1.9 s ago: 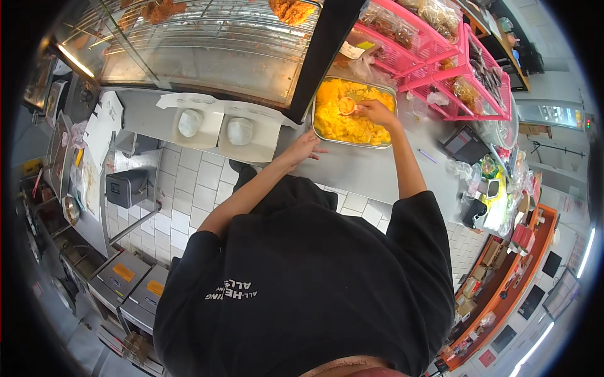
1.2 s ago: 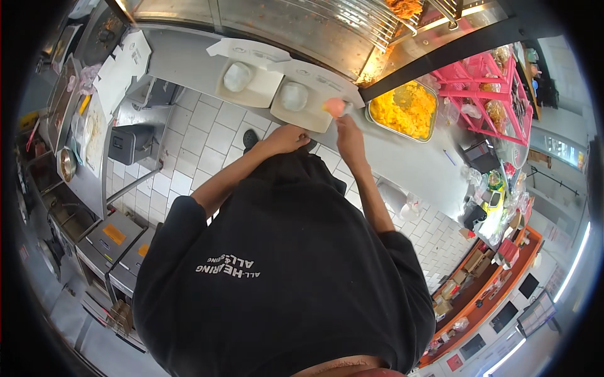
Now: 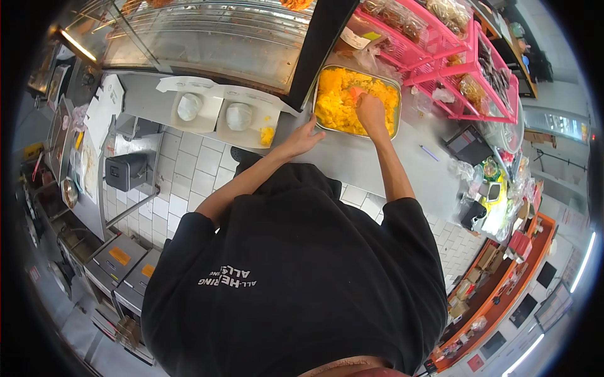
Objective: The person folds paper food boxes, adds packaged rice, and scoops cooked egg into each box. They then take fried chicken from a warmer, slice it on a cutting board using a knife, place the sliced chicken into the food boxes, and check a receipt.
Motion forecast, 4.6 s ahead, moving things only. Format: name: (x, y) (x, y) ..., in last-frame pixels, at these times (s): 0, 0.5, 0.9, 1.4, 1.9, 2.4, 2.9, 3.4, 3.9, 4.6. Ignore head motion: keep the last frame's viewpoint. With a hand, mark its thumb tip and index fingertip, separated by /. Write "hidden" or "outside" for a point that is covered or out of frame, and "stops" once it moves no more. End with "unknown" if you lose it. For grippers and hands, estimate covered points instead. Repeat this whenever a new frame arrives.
orange plastic scoop: (356, 94) (356, 96) (352, 100) (352, 103) (352, 98) (363, 101) (374, 104) (294, 111) (234, 100) (365, 99)
left hand: (324, 132)/(312, 113) (323, 133)/(313, 114) (323, 132)/(313, 114) (324, 132)/(314, 113) (323, 132)/(312, 114) (323, 133)/(314, 115) (321, 135)/(313, 116) (216, 149)/(223, 161) (197, 120)/(207, 127) (223, 156)/(223, 164)
right hand: (363, 96)/(361, 95) (358, 96)/(358, 97) (362, 100)/(361, 101) (356, 105)/(357, 103) (363, 100)/(361, 108) (361, 103)/(363, 105) (372, 101)/(369, 108) (293, 116)/(287, 124) (227, 113)/(226, 108) (386, 108)/(387, 110)

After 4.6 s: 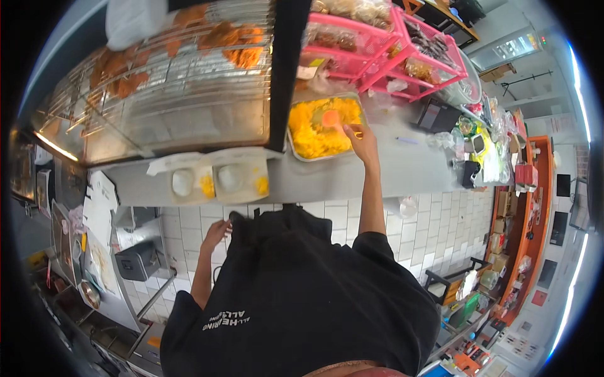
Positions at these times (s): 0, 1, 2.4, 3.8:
orange plastic scoop: (332, 120) (320, 117) stops
left hand: (228, 218)/(230, 225) (241, 254)/(237, 255) (201, 201)/(203, 201) (218, 219)/(222, 219)
right hand: (353, 120)/(355, 121) (399, 78)/(403, 78) (261, 188)/(259, 183) (465, 97)/(466, 96)

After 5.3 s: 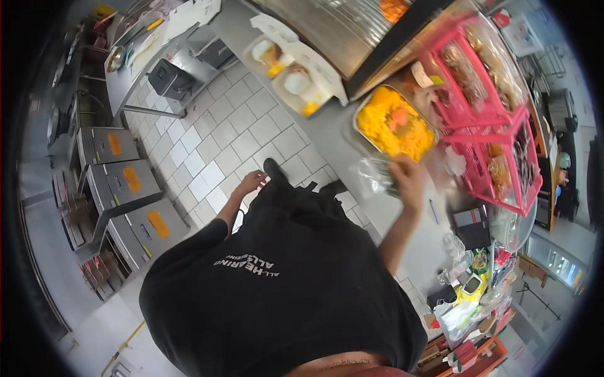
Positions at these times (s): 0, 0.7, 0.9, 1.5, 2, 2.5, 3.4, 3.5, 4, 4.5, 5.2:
clear plastic bag of greens: (377, 176) (289, 70) (262, 55) hidden hidden hidden (260, 51) stops
left hand: (264, 172)/(265, 174) (208, 164)/(212, 169) (200, 143)/(203, 149) (154, 22)/(156, 22) (137, 27)/(143, 24) (130, 31)/(138, 23) (142, 27)/(146, 25) (144, 28)/(151, 26) (152, 31)/(155, 25) (130, 19)/(146, 8) (138, 14)/(157, 5)
right hand: (396, 160)/(397, 161) (282, 65)/(283, 59) (264, 54)/(262, 49) (250, 49)/(254, 50) (149, 18)/(151, 15) (138, 28)/(138, 26) (144, 31)/(143, 29) (144, 33)/(143, 31) (145, 23)/(145, 21) (145, 24)/(145, 21) (138, 32)/(138, 30)

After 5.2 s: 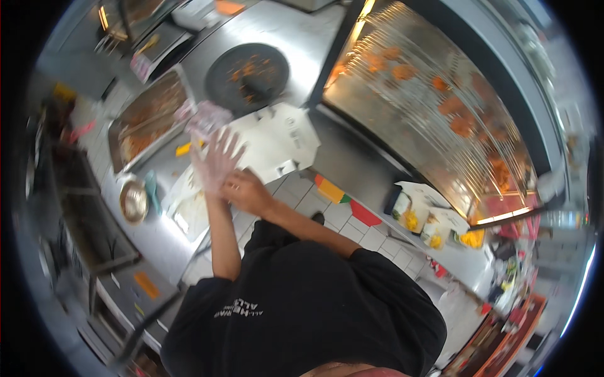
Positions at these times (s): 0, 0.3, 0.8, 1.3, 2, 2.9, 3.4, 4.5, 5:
left hand: (191, 145)/(219, 127) (197, 140)/(217, 124) (247, 126)/(263, 112) (250, 108)/(269, 105) (257, 104)/(281, 97) (474, 89)/(483, 87) (486, 84)/(487, 77) (486, 78)/(491, 69) (472, 87)/(478, 76)
right hand: (229, 193)/(227, 189) (271, 133)/(274, 125) (257, 130)/(258, 125) (262, 164)/(264, 153) (360, 102)/(378, 77) (387, 256)/(388, 251) (359, 276)/(359, 274) (343, 278)/(341, 277) (348, 275)/(345, 274)

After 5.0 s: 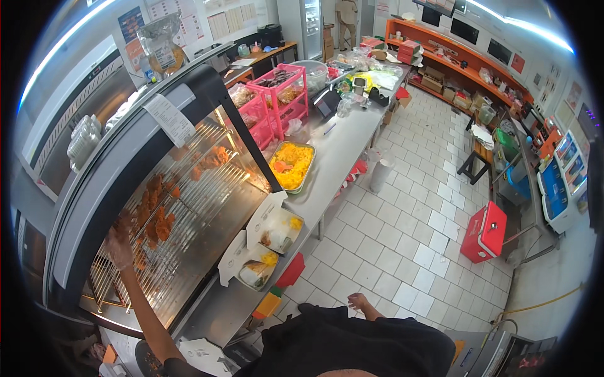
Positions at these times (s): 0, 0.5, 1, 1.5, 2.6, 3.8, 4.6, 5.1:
fried chicken pieces: (123, 226) (142, 310) outside outside outside outside outside outside
left hand: (123, 226)/(115, 217) (148, 304)/(139, 302) outside outside outside outside outside outside
right hand: (348, 295)/(348, 296) (334, 297)/(336, 297) (286, 331)/(287, 329) outside outside outside outside outside

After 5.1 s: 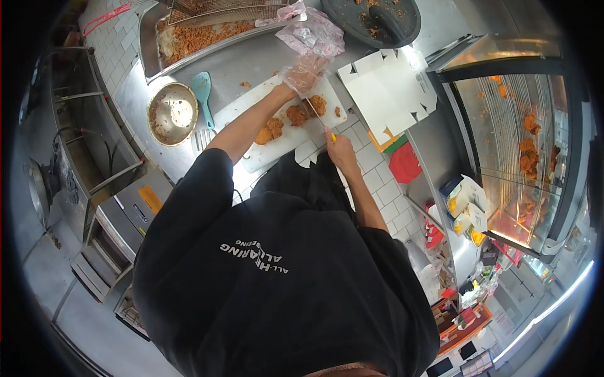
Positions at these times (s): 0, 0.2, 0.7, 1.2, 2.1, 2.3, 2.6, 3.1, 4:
yellow-handled knife: (319, 117) (324, 116) (311, 124) (297, 126) (274, 138) (273, 136) (282, 137) (287, 128) (270, 139)
left hand: (323, 70)/(326, 58) (326, 65)/(328, 54) (305, 69)/(309, 56) (289, 77)/(293, 61) (262, 91)/(266, 72) (263, 87)/(267, 70) (274, 88)/(277, 70) (281, 80)/(285, 62) (255, 91)/(257, 72)
right hand: (326, 126)/(332, 143) (332, 126)/(339, 143) (321, 134)/(327, 150) (311, 137)/(321, 151) (286, 146)/(300, 157) (285, 145)/(300, 158) (292, 146)/(307, 157) (298, 136)/(311, 149) (284, 146)/(297, 159)

